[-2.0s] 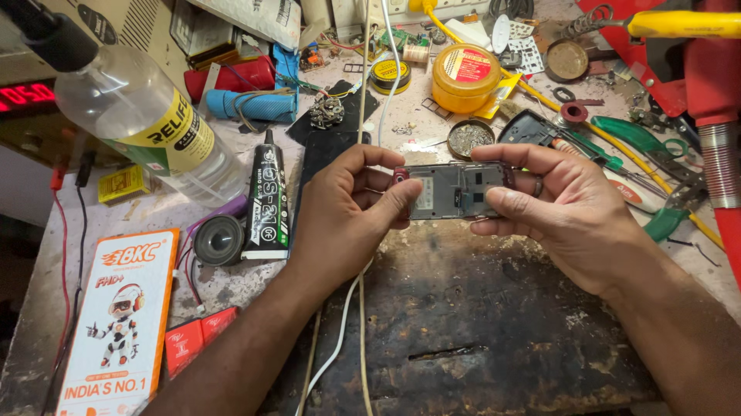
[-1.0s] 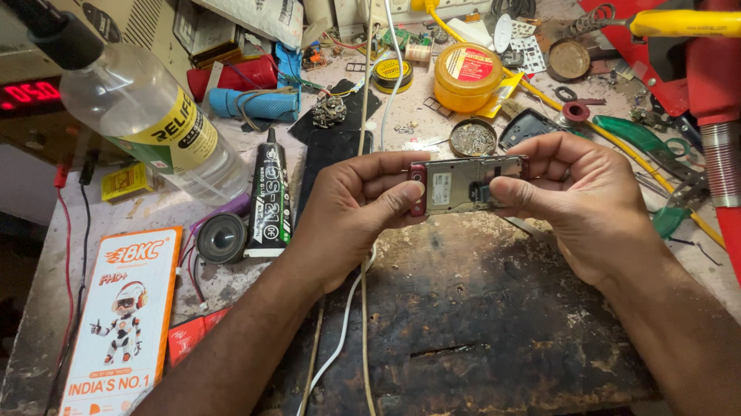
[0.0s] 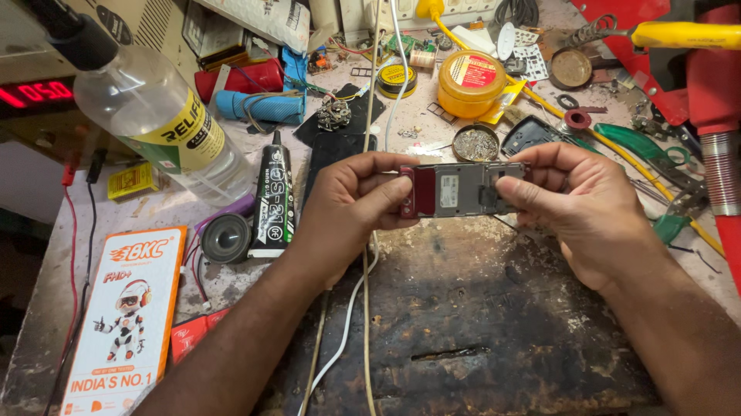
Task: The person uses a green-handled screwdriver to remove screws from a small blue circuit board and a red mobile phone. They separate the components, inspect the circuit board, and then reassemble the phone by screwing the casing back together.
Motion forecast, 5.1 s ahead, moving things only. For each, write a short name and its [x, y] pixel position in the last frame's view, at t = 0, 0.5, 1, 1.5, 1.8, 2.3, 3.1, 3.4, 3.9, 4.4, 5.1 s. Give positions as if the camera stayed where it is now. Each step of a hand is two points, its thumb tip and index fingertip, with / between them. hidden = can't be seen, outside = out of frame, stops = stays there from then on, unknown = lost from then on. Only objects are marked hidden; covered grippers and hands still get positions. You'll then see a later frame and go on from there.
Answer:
red slider mobile phone: [463, 190] [463, 181] [461, 181] [459, 181] [460, 182] [464, 188] [449, 199] stops
left hand: [405, 182]/[417, 165] [387, 159]/[409, 152] [385, 158]/[405, 150] [384, 155]/[405, 148] [385, 156]/[408, 151] [383, 152]/[408, 148] [441, 222]/[398, 123] [432, 210]/[406, 129] [433, 206]/[410, 132] [435, 206]/[414, 137] [430, 194]/[419, 149]
right hand: [510, 184]/[515, 166] [525, 170]/[525, 156] [530, 167]/[524, 158] [525, 169]/[520, 159] [523, 169]/[518, 159] [521, 169]/[498, 162] [482, 205]/[459, 208] [476, 220]/[451, 219] [478, 219]/[462, 227] [474, 218]/[461, 231] [477, 211]/[459, 236]

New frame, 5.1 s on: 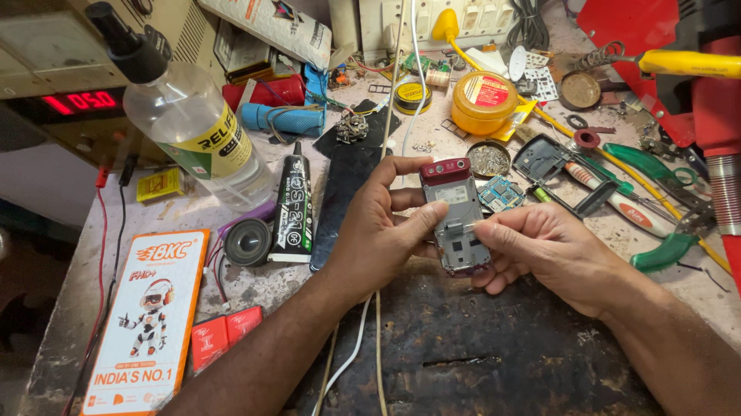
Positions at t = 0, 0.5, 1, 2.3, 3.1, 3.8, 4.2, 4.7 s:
red slider mobile phone: [455, 216] [455, 217] [454, 215] [444, 200] [439, 199] [447, 205] stops
left hand: [441, 207]/[431, 164] [439, 203]/[432, 170] [443, 212]/[430, 165] [426, 195]/[416, 161] [428, 201]/[413, 142] [443, 218]/[435, 155] [448, 227]/[449, 184] [453, 229]/[445, 184]
right hand: [487, 225]/[468, 250] [487, 223]/[474, 257] [486, 225]/[470, 248] [476, 249]/[463, 235] [498, 221]/[466, 191] [495, 220]/[496, 199] [493, 224]/[505, 199] [495, 219]/[506, 199]

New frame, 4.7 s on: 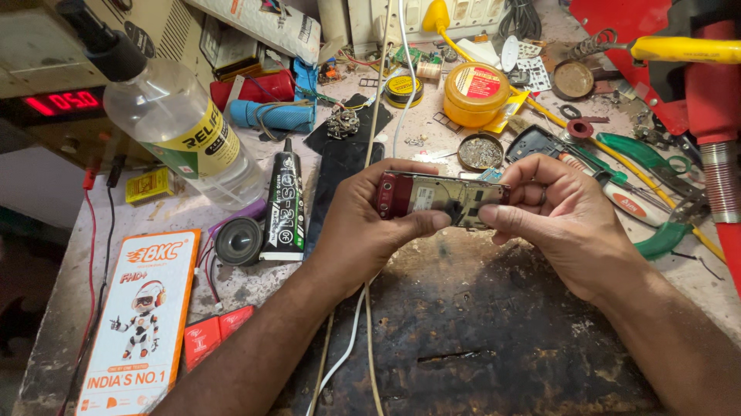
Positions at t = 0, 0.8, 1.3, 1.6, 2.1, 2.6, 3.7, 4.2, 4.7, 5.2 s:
red slider mobile phone: [442, 200] [441, 196] [446, 216] [453, 199] [460, 203] [455, 187] [448, 208] [447, 209] [448, 207] [454, 243]
left hand: [447, 223]/[439, 178] [434, 207]/[421, 187] [446, 242]/[428, 220] [443, 245]/[430, 200] [440, 247]/[437, 204] [438, 205]/[441, 187] [417, 205]/[452, 183] [436, 215]/[451, 190] [437, 213]/[450, 193] [444, 243]/[439, 225]
right hand: [490, 212]/[501, 191] [500, 200]/[487, 176] [504, 207]/[505, 189] [528, 189]/[514, 146] [523, 177]/[514, 148] [532, 166]/[509, 156] [523, 179]/[516, 172] [515, 187]/[511, 178] [515, 186]/[510, 178] [454, 301]/[458, 196]

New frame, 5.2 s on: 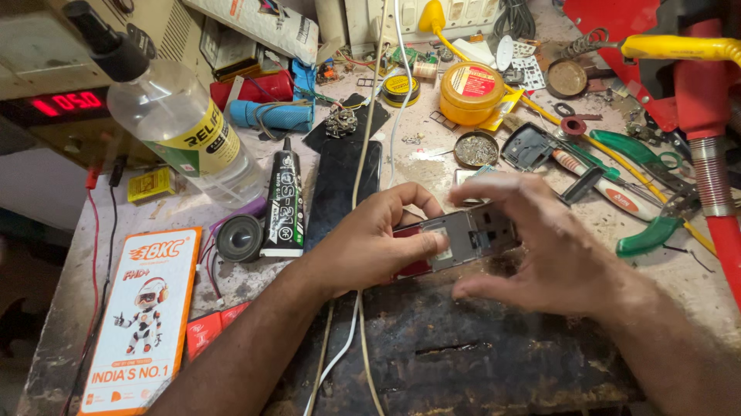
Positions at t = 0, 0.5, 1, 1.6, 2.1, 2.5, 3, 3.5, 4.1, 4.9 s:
red slider mobile phone: [452, 240] [461, 268] [468, 273] [471, 273] [471, 281] [472, 281] [472, 282] [466, 275] [471, 275] [480, 259]
green-handled screwdriver: hidden [555, 211] [543, 193] [551, 177] [480, 196] [487, 203] [479, 211] [476, 216] [477, 213] [494, 185]
left hand: [442, 241]/[437, 223] [451, 276]/[441, 239] [436, 322]/[435, 265] [433, 309]/[447, 270] [432, 316]/[445, 278] [430, 314]/[441, 280] [433, 312]/[446, 282] [434, 306]/[446, 278] [436, 304]/[442, 281] [447, 287]/[445, 265]
right hand: [452, 298]/[455, 193] [458, 300]/[464, 221] [548, 205]/[559, 192] [559, 196]/[588, 120] [487, 216]/[502, 162] [495, 224]/[518, 165] [480, 238]/[502, 181] [482, 246]/[496, 189] [490, 245]/[499, 193] [482, 210]/[517, 144]

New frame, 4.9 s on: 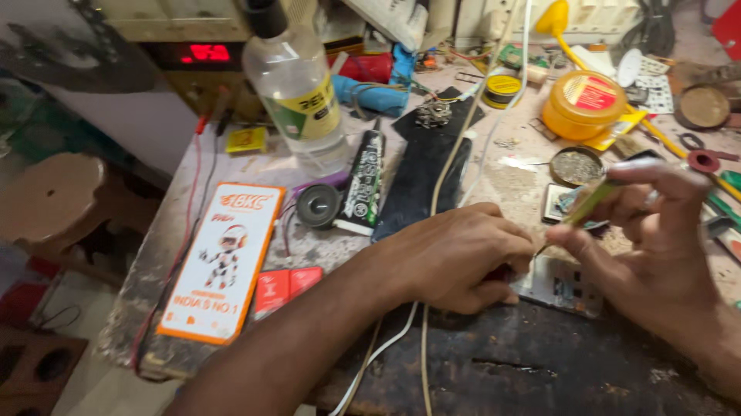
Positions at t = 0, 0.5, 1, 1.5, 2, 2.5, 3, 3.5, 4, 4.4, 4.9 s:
red slider mobile phone: [546, 282] [544, 268] [533, 269] [536, 270] [533, 271] [527, 271] stops
green-handled screwdriver: [582, 208] [576, 199] [559, 201] [564, 201] [563, 202] [560, 205] [559, 206] [557, 235] [549, 247] [554, 260] [555, 257]
left hand: [502, 302]/[505, 280] [512, 291]/[517, 266] [516, 266]/[506, 253] [515, 268]/[509, 257] [512, 267]/[502, 256] [507, 267]/[500, 253] [510, 268]/[501, 255] [513, 269]/[503, 251] [513, 268]/[504, 253] [506, 266]/[503, 251] [501, 267]/[497, 254]
right hand: [558, 232]/[619, 169] [556, 233]/[611, 169] [543, 238]/[593, 170] [559, 226]/[597, 167] [556, 227]/[595, 171] [553, 228]/[595, 173] [554, 230]/[595, 172] [549, 265]/[591, 199] [541, 278]/[579, 216] [531, 289]/[584, 238] [530, 285]/[594, 235]

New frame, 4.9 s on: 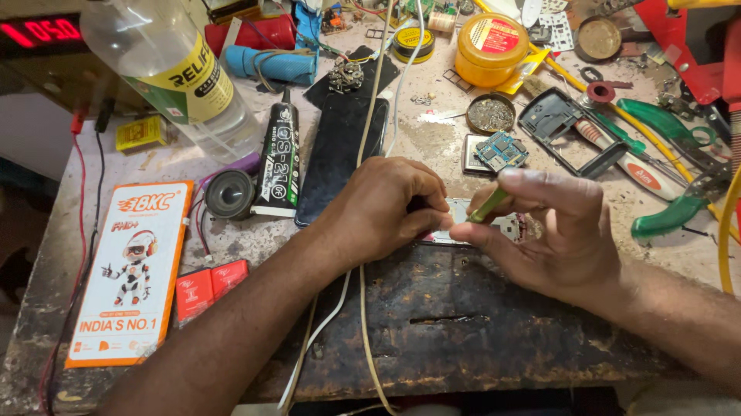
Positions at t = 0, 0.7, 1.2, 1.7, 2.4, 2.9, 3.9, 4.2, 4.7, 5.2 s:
red slider mobile phone: [463, 222] [463, 223] [463, 224] [466, 223] [468, 224] [464, 223] [459, 204] [462, 212] [464, 215] [456, 171]
green-handled screwdriver: [486, 207] [480, 214] [478, 210] [472, 206] [514, 169] [507, 208] [515, 169] [514, 175] [563, 131] [596, 112]
left hand: [442, 225]/[437, 213] [449, 226]/[458, 214] [447, 244]/[456, 228] [446, 242]/[458, 225] [448, 240]/[457, 225] [438, 256]/[454, 220] [454, 182]/[451, 179] [453, 191]/[451, 187] [455, 193]/[452, 191] [426, 158]/[428, 162]
right hand: [469, 237]/[516, 180] [486, 230]/[502, 186] [494, 226]/[507, 177] [485, 235]/[498, 177] [519, 189]/[518, 127] [483, 263]/[484, 204] [485, 193]/[478, 189] [480, 200]/[482, 194] [517, 148]/[518, 143] [544, 121]/[538, 117]

